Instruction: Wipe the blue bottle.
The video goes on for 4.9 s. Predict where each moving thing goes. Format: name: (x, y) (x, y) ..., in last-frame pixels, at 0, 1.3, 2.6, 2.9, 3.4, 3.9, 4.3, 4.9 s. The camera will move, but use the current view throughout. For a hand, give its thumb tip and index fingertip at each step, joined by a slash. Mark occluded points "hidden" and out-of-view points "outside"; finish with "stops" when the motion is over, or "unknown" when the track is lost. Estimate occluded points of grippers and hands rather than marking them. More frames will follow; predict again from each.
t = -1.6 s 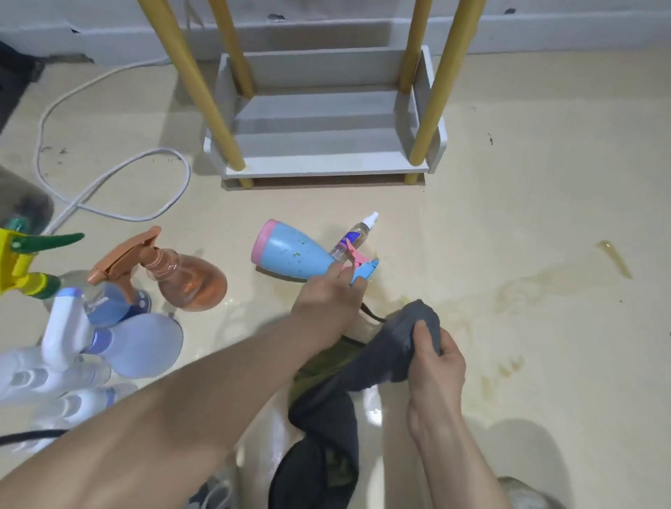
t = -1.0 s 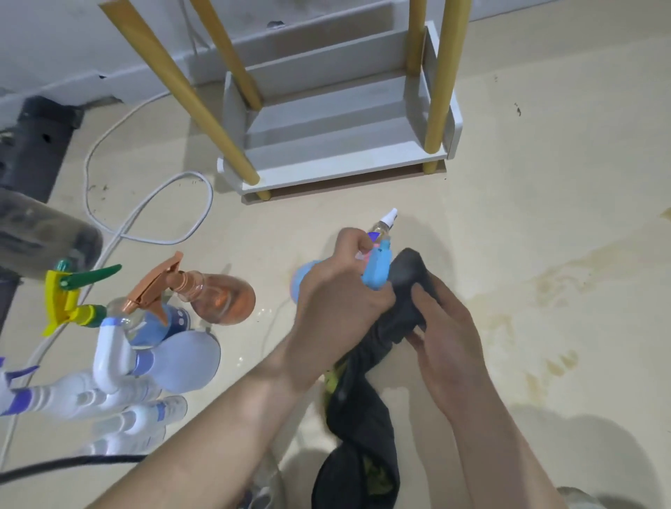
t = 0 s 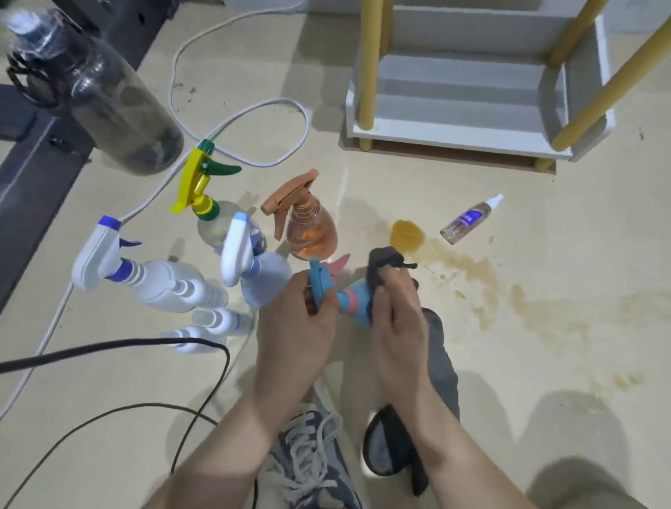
blue spray bottle with pink trigger: (359, 301) (369, 314) (369, 307) (372, 311) (378, 319) (380, 312) (380, 319) (379, 327)
dark gray and green cloth: (419, 373) (401, 389) (423, 387) (419, 370) (422, 378) (427, 371) (414, 398) (421, 387)
left hand: (331, 288)/(331, 284) (323, 306)/(332, 294) (341, 334)/(340, 302) (345, 339)/(351, 309) (358, 348)/(352, 299) (335, 337)/(347, 317) (343, 350)/(348, 312) (331, 360)/(351, 314)
right hand: (380, 292)/(364, 290) (404, 283)/(390, 271) (338, 297)/(326, 298) (425, 270)/(410, 282) (395, 264)/(389, 287) (336, 342)/(324, 307) (363, 294)/(359, 315) (413, 284)/(420, 307)

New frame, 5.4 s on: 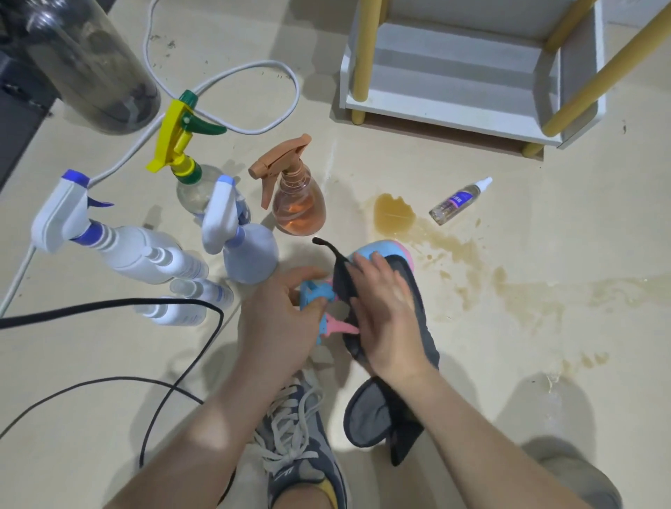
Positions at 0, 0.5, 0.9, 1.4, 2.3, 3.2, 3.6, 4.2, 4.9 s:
blue spray bottle with pink trigger: (356, 275) (362, 264) (366, 265) (379, 298) (358, 294) (346, 286) (330, 300) (341, 304) (350, 313)
dark gray and green cloth: (398, 362) (399, 380) (402, 372) (396, 362) (382, 371) (392, 359) (393, 359) (388, 377) (398, 365)
left hand: (324, 298)/(330, 266) (307, 298)/(332, 264) (316, 303)/(337, 266) (349, 287)/(334, 283) (306, 262)/(303, 291) (271, 263)/(281, 291) (319, 267)/(312, 284) (326, 256)/(314, 270) (336, 282)/(326, 294)
right hand: (356, 295)/(349, 260) (352, 316)/(336, 305) (363, 288)/(349, 268) (385, 266)/(366, 266) (342, 267)/(333, 255) (426, 263)/(416, 264) (326, 242)/(317, 219) (352, 222)/(333, 243) (367, 235)/(351, 272)

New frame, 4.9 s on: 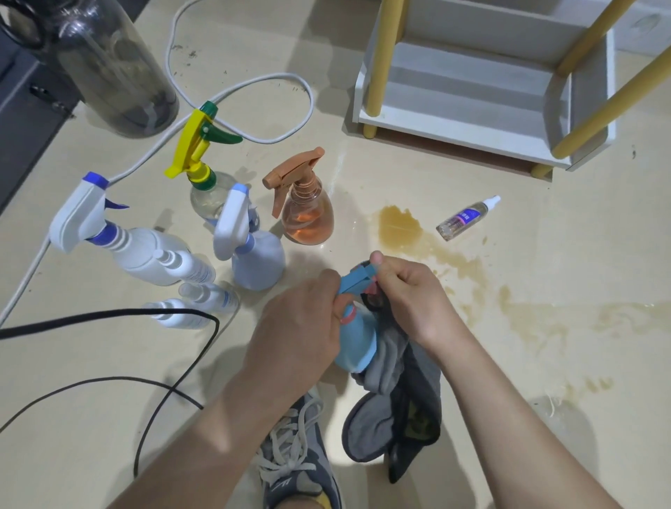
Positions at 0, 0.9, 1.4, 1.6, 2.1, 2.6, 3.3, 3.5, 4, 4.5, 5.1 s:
blue spray bottle with pink trigger: (355, 325) (339, 324) (348, 319) (336, 317) (307, 328) (315, 341) (326, 362) (345, 337) (317, 333) (309, 321) (325, 328)
dark gray and green cloth: (401, 380) (391, 396) (403, 352) (402, 372) (380, 371) (353, 359) (366, 400) (376, 389) (371, 393) (353, 380) (374, 401)
left hand: (343, 293)/(332, 305) (304, 306)/(323, 291) (353, 318)/(365, 320) (338, 308)/(327, 289) (303, 291)/(327, 273) (322, 309)/(322, 299) (341, 324)/(336, 335) (352, 323)/(351, 320) (283, 341)/(318, 309) (311, 279)/(303, 300) (317, 304)/(310, 323)
right hand: (375, 249)/(357, 285) (376, 317)/(383, 299) (350, 290)/(341, 277) (355, 284)/(351, 280) (313, 286)/(294, 270) (323, 313)/(316, 282) (326, 293)/(321, 322) (357, 261)/(369, 293) (349, 321)/(339, 294) (338, 303)/(325, 304) (313, 352)/(322, 300)

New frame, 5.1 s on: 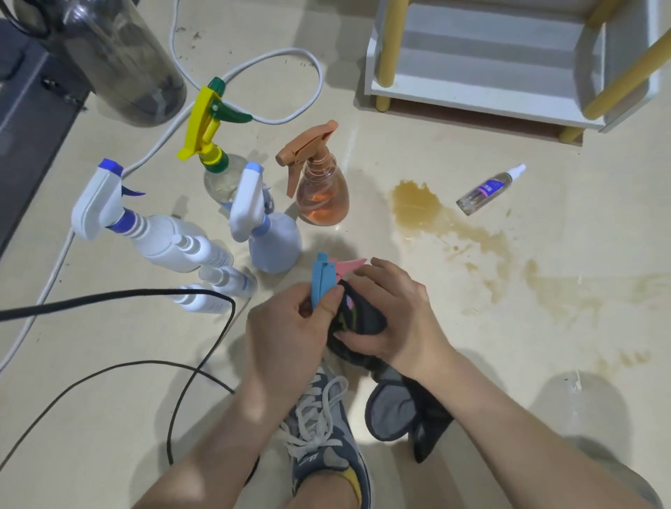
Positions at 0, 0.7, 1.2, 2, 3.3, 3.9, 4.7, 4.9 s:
blue spray bottle with pink trigger: (346, 306) (364, 312) (371, 312) (353, 312) (370, 327) (388, 323) (391, 327) (380, 297)
dark gray and green cloth: (398, 378) (401, 366) (398, 365) (405, 365) (404, 373) (409, 373) (412, 369) (403, 361)
left hand: (337, 282)/(330, 302) (346, 271)/(339, 291) (321, 276)/(325, 298) (299, 327)/(312, 306) (339, 340)/(380, 299) (348, 341)/(376, 323) (359, 335)/(371, 322) (346, 286)/(353, 264)
right hand: (334, 331)/(341, 280) (418, 286)/(401, 314) (429, 295)/(410, 325) (372, 297)/(362, 290) (409, 287)/(381, 292) (427, 300)/(400, 289) (427, 292)/(406, 299) (397, 294)/(389, 279)

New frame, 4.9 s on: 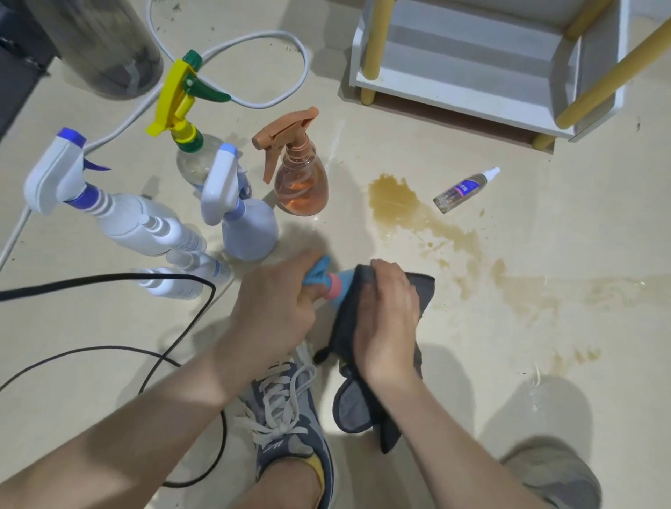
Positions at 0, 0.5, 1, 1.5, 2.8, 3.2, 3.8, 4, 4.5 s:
blue spray bottle with pink trigger: (352, 288) (351, 289) (344, 288) (351, 279) (324, 310) (331, 311) (330, 307) stops
dark gray and green cloth: (372, 352) (385, 348) (379, 349) (380, 341) (376, 329) (369, 356) (365, 360) stops
left hand: (319, 275)/(327, 254) (322, 290)/(352, 284) (294, 327)/(322, 285) (340, 260)/(319, 299) (279, 281)/(301, 311) (289, 284)/(302, 322) (298, 285)/(307, 322) (298, 283)/(305, 325) (298, 281)/(306, 320)
right hand: (370, 286)/(364, 272) (407, 263)/(390, 277) (382, 271)/(375, 249) (385, 257)/(366, 268) (328, 328)/(318, 307) (372, 299)/(354, 292) (339, 307)/(341, 286) (352, 303)/(335, 287) (338, 305)/(335, 287)

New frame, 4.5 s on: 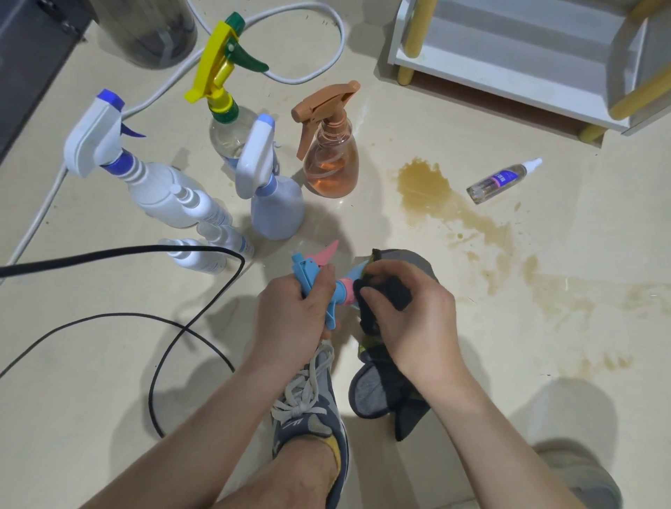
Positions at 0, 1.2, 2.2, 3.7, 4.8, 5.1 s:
blue spray bottle with pink trigger: (356, 289) (371, 298) (359, 263) (389, 278) (378, 269) (378, 254)
dark gray and green cloth: (388, 348) (395, 353) (399, 332) (410, 342) (409, 340) (412, 324)
left hand: (327, 261)/(332, 302) (369, 292)/(337, 321) (308, 279)/(307, 275) (355, 273)/(347, 295) (337, 270)/(342, 297) (319, 280)/(321, 281)
right hand: (365, 289)/(364, 271) (385, 272)/(364, 278) (397, 226)/(391, 247) (380, 243)/(389, 277) (414, 228)/(395, 237) (509, 209)/(494, 229)

